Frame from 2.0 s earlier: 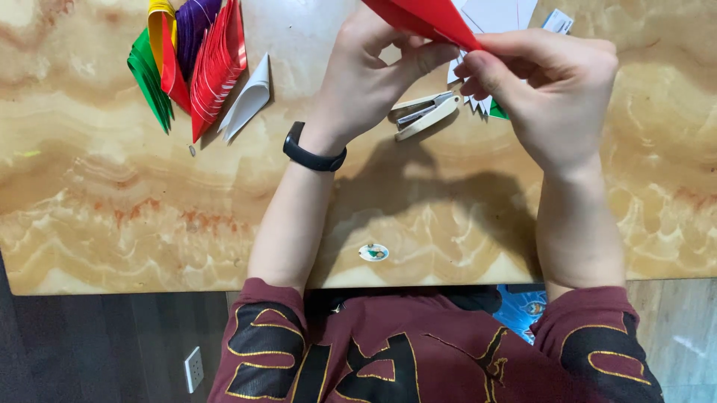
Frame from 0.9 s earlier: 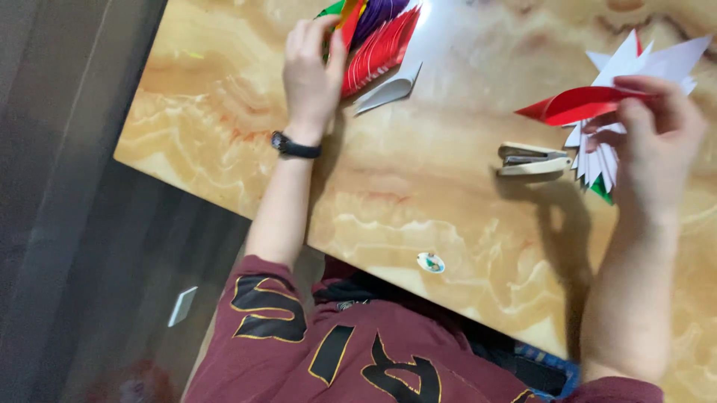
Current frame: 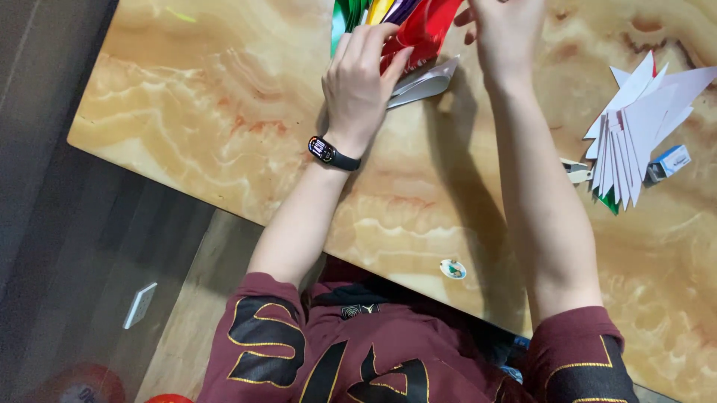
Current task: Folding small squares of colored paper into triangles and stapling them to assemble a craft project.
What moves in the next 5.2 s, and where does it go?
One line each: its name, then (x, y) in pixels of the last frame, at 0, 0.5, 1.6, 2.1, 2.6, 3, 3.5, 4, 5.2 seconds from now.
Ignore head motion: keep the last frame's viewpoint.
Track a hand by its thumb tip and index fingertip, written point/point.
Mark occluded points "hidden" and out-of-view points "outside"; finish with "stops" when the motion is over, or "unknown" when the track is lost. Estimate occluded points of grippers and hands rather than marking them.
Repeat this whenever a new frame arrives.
red paper sheet with white back: hidden hidden hidden hidden (678, 116) (680, 114) (695, 104) (659, 73) (658, 119)
red paper sheet with white back: hidden hidden (652, 125) (666, 131) (712, 156) outside outside (698, 165) hidden
left hand: (405, 50)/(396, 28) (407, 48)/(391, 19) outside outside (690, 157)/(706, 122) (704, 139)/(705, 133) (698, 119)/(677, 123) (667, 84)/(655, 71) (657, 100)/(685, 86)
right hand: outside (560, 13)/(555, 13) (638, 132)/(662, 122) (656, 137)/(663, 137) outside outside/(716, 144) outside (678, 153)/(703, 132) unknown

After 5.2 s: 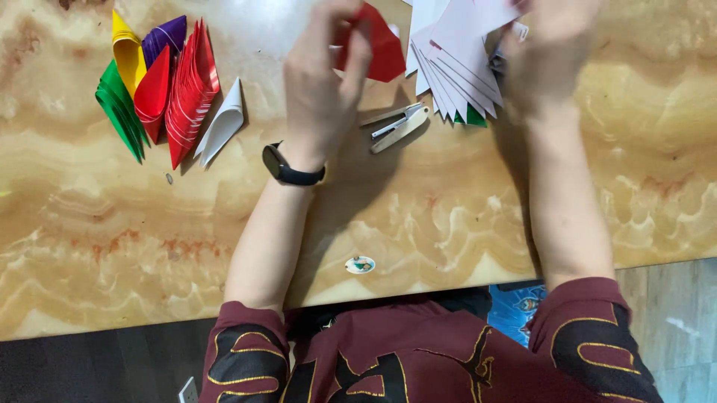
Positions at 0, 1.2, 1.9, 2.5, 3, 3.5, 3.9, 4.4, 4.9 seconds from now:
red paper sheet with white back: (375, 47) (369, 66) (304, 78) (352, 71) (396, 23) (419, 24) (446, 32) (445, 40) (402, 56)
cream stapler: (397, 127) hidden (356, 68) (352, 59) (348, 49) stops
blue and white staple box: (512, 40) (455, 48) (436, 48) stops
left hand: (363, 32)/(361, 12) (439, 94)/(437, 75) (281, 62)/(269, 47) (332, 80)/(301, 41) (320, 23)/(337, 30) (335, 23)/outside (369, 82)/(367, 42) (367, 82)/(359, 44) (388, 82)/(370, 43)

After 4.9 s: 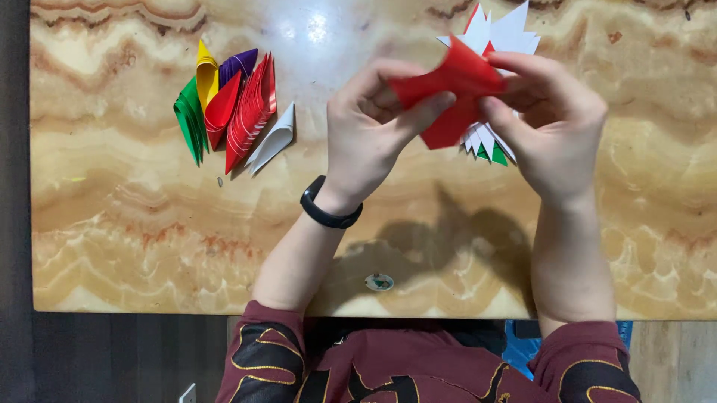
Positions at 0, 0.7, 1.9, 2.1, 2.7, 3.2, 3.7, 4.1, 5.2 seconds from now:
red paper sheet with white back: (451, 90) (447, 133) (455, 137) (454, 136) (458, 138) (459, 139) (460, 137) (434, 146) (466, 87)
left hand: (439, 109)/(428, 77) (473, 133)/(461, 117) (464, 138)/(458, 124) (464, 138)/(457, 124) (459, 143)/(452, 131) (462, 145)/(454, 132) (460, 139)/(454, 128) (460, 130)/(458, 105) (430, 101)/(427, 72)
right hand: (482, 104)/(496, 61) (463, 123)/(474, 101) (503, 115)/(511, 104) (508, 115)/(512, 104) (529, 106)/(536, 106) (528, 104)/(538, 99) (528, 103)/(538, 99) (471, 134)/(477, 126) (516, 96)/(517, 89)

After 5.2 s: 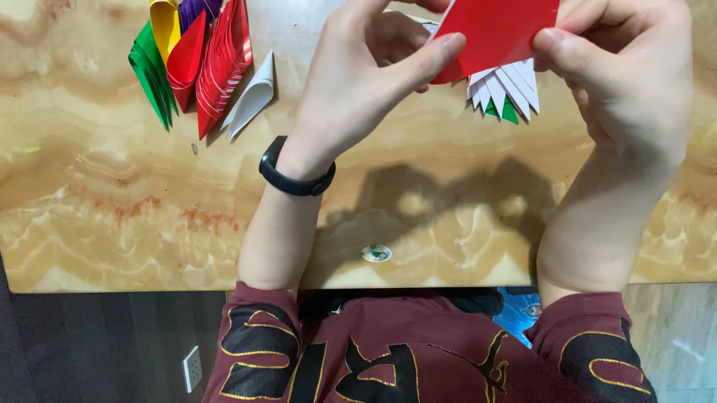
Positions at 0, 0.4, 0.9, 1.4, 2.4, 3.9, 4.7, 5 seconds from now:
red paper sheet with white back: (493, 31) (498, 27) (493, 25) (455, 82) (412, 144) stops
left hand: (450, 51)/(447, 10) (451, 45)/outside (446, 48)/(437, 31) (471, 79)/(490, 28) (406, 181)/(413, 151) (385, 152)/(384, 146) stops
right hand: (549, 44)/(551, 34) (552, 38)/(555, 27) (550, 38)/(550, 27) (480, 91)/(491, 89) (411, 180)/(420, 147) (425, 134)/(428, 133) (424, 134)/(428, 129) (410, 173)/(409, 144)

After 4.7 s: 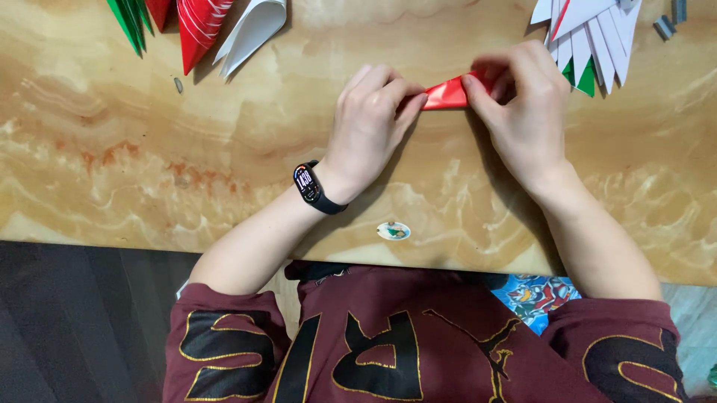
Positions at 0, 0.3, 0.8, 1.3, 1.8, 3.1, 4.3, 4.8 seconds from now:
red paper sheet with white back: (448, 94) (453, 88) (454, 89) (442, 90) (441, 88) (453, 83) (476, 67) (457, 67)
left hand: (421, 97)/(418, 95) (421, 95)/(419, 94) (421, 94)/(418, 92) (437, 162)/(443, 120) (429, 160)/(424, 100) (410, 141)/(394, 79) (459, 73)/(469, 46) (459, 89)/(441, 99)
right hand: (470, 78)/(477, 72) (444, 128)/(450, 90) (449, 131)/(451, 89) (444, 132)/(447, 88) (449, 138)/(448, 87) (482, 127)/(476, 96) (489, 86)/(491, 65) (481, 86)/(479, 72)

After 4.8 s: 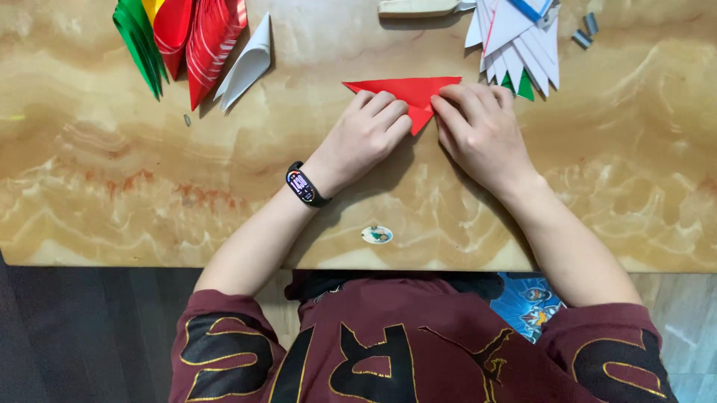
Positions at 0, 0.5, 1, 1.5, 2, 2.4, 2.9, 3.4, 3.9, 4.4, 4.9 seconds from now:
red paper sheet with white back: (412, 96) (407, 93) (410, 93) (414, 93) (417, 93) (401, 99) (408, 96) (409, 96) (405, 98) (415, 88) (442, 94)
left hand: (413, 114)/(400, 123) (413, 121)/(407, 119) (403, 111)/(400, 111) (402, 109)/(394, 112) (405, 111)/(399, 107) (402, 149)/(405, 111) (400, 124)/(396, 95) (402, 131)/(399, 115) (398, 144)/(406, 107) (403, 113)/(402, 102) (434, 121)/(438, 107)
right hand: (438, 110)/(434, 99) (439, 118)/(430, 110) (433, 122)/(426, 110) (433, 123)/(426, 108) (433, 123)/(427, 109) (432, 127)/(425, 113) (432, 126)/(427, 113) (432, 128)/(427, 113) (432, 130)/(427, 114) (470, 99)/(460, 83) (455, 115)/(448, 89)

